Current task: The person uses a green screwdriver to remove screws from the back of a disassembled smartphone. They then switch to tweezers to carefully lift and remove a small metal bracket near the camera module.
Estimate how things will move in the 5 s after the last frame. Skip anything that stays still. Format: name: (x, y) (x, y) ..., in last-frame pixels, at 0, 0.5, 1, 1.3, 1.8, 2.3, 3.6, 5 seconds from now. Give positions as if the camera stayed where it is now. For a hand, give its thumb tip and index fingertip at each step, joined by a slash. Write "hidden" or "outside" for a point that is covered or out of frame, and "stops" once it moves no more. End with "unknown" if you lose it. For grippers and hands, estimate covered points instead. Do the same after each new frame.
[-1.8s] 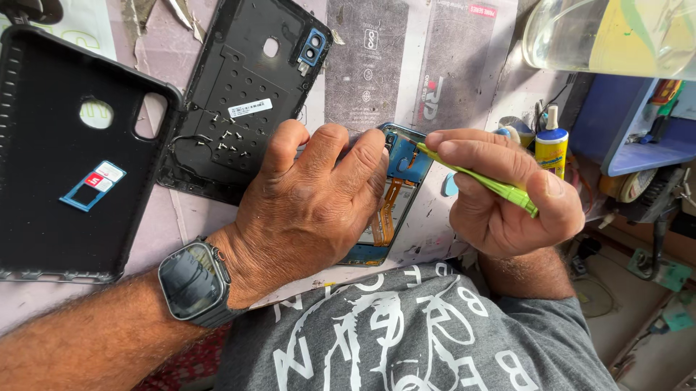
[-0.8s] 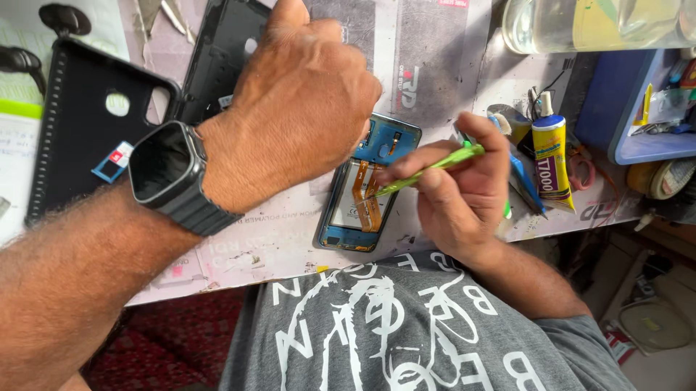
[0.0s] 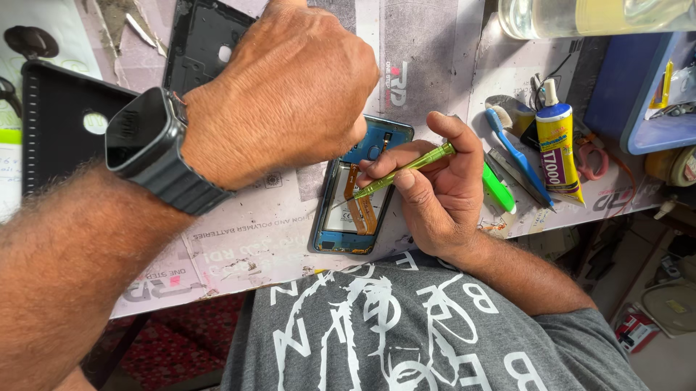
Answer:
green screwdriver: (396, 175) (396, 172) (394, 173) (421, 170) (427, 166) (416, 176) (408, 169) (410, 171)
left hand: (342, 107)/(328, 92) (352, 103)/(335, 100) (356, 86)/(336, 76) (319, 144)/(291, 145) (339, 201)/(339, 192) (336, 198)/(335, 192) (336, 198)/(333, 198) (339, 204)/(338, 135)
right hand: (406, 179)/(433, 125) (404, 176)/(428, 121) (404, 176)/(430, 118) (431, 172)/(461, 112) (432, 172)/(484, 149) (418, 173)/(453, 162) (415, 168)/(447, 159) (413, 171)/(450, 159)

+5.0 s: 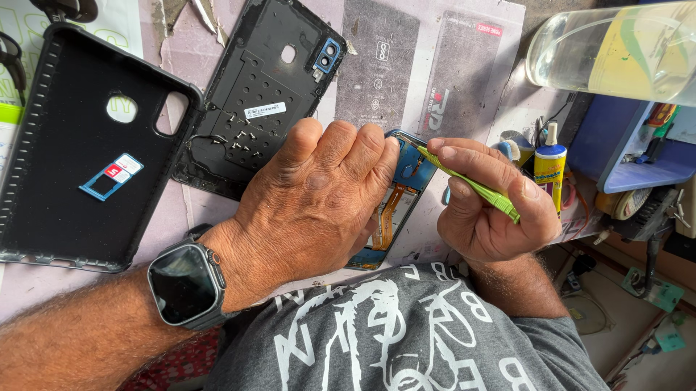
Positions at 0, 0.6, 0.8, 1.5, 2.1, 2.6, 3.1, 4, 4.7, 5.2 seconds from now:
green screwdriver: (468, 181) (473, 179) (482, 172) (488, 163) (476, 169) (477, 170) (475, 170) (477, 171) (480, 182) (510, 189)
left hand: (371, 207)/(385, 136) (367, 215)/(385, 136) (368, 220)/(387, 135) (371, 232)/(389, 133) (375, 234)/(387, 132) (378, 233)/(388, 133) (378, 231)/(385, 133) (382, 132)/(372, 135) (383, 128)/(370, 122) (391, 135)/(380, 141)
right hand: (461, 180)/(525, 175) (466, 182)/(527, 172) (476, 178)/(539, 159) (488, 174)/(557, 147) (474, 179)/(540, 158) (472, 181)/(533, 168) (469, 181)/(532, 166) (446, 163)/(565, 151) (443, 166)/(523, 161) (481, 177)/(579, 165)

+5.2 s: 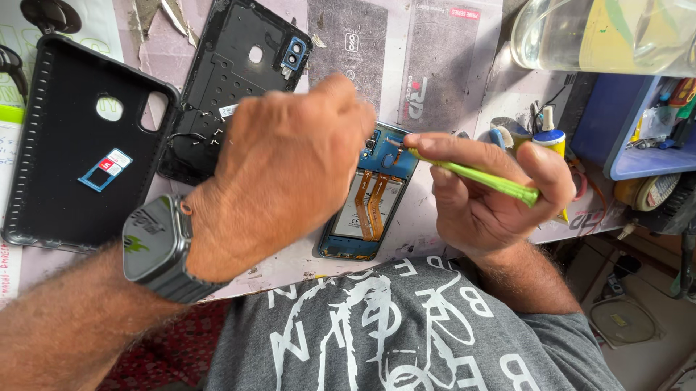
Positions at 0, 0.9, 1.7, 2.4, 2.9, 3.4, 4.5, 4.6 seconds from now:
green screwdriver: (468, 174) (496, 165) (497, 149) stops
opened blue smartphone: (369, 192) (369, 192) (369, 192) (352, 180) (358, 187) (359, 189) (310, 203) (307, 200)
metal tweezers: hidden hidden (503, 204) (510, 176) (441, 296) (552, 192) (461, 246) (460, 245)
left hand: (357, 128)/(349, 135) (331, 173)/(324, 184) (281, 184)/(283, 184) (354, 248)/(328, 197) (360, 255)/(341, 206) (368, 260)/(358, 186) (350, 244)/(363, 206) (355, 253)/(361, 209)
right hand: (447, 166)/(525, 145) (456, 171)/(561, 139) (517, 211)/(525, 206) (532, 202)/(535, 197) (451, 286)/(432, 283) (524, 196)/(518, 185) (427, 231)/(446, 230) (423, 230)/(446, 233)

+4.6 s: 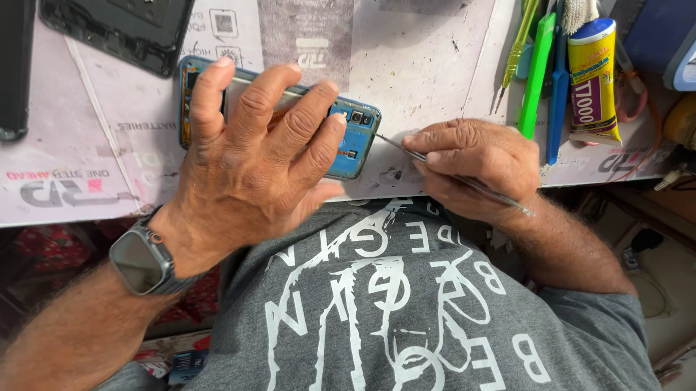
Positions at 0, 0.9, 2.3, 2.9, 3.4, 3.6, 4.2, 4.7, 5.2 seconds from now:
metal tweezers: (457, 175) (467, 158) (470, 170) (464, 155) (463, 158) (465, 150) (463, 155) (466, 144) (466, 149)
right hand: (414, 157)/(440, 159) (423, 146)/(447, 151) (415, 159)/(439, 158) (417, 149)/(439, 148) (421, 144)/(443, 143) (426, 142)/(443, 139) (428, 139)/(444, 138) (434, 128)/(451, 128) (431, 138)/(450, 135)

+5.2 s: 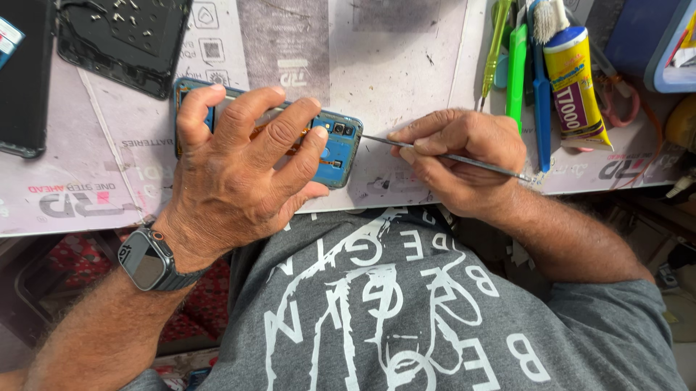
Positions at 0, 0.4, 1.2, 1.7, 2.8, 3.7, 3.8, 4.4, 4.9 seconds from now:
opened blue smartphone: (268, 133) (268, 132) (268, 128) (267, 131) (265, 134) (273, 118) stops
metal tweezers: (446, 156) (444, 166) (442, 186) (447, 168) (437, 155) (463, 193) (529, 143) (460, 139) (456, 149)
left hand: (321, 195)/(314, 143) (320, 193)/(316, 140) (317, 191)/(315, 139) (316, 194)/(312, 141) (320, 196)/(312, 143) (359, 193)/(357, 187) (343, 190)/(337, 184) (314, 181)/(312, 109) (316, 180)/(311, 109)
right hand: (412, 147)/(429, 144) (402, 155)/(421, 162) (390, 173)/(416, 173) (395, 154)/(420, 156) (398, 151)/(421, 150) (439, 187)/(446, 190) (466, 156)/(481, 155) (410, 137)/(428, 137) (414, 133)/(432, 135)

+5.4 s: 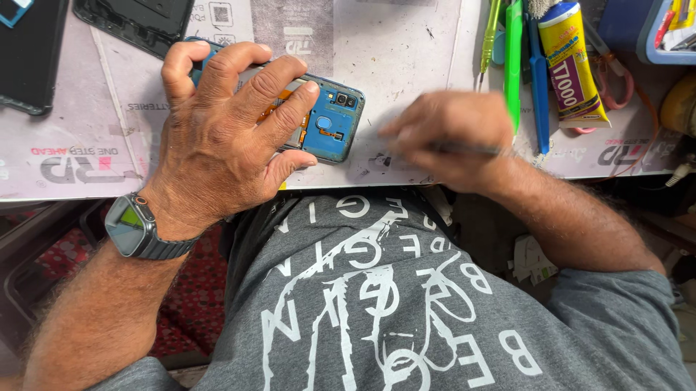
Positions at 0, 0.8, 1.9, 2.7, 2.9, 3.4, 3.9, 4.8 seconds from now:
opened blue smartphone: (270, 100) (270, 101) (268, 103) (269, 104) (268, 106) (268, 107) (285, 109) (297, 86)
metal tweezers: (448, 146) (445, 123) (449, 112) (453, 109) (450, 110) (457, 112) (460, 107) (446, 158)
left hand: (315, 171)/(309, 96) (313, 169)/(313, 95) (310, 171)/(313, 98) (311, 174)/(313, 97) (311, 174)/(312, 100) (310, 174)/(313, 100) (306, 176)/(323, 107) (339, 175)/(316, 63)
right hand: (400, 140)/(417, 136) (402, 118)/(424, 112) (407, 105)/(429, 103) (404, 111)/(424, 112) (409, 110)/(431, 109) (405, 112)/(430, 110) (418, 107)/(443, 102) (401, 159)/(422, 147)

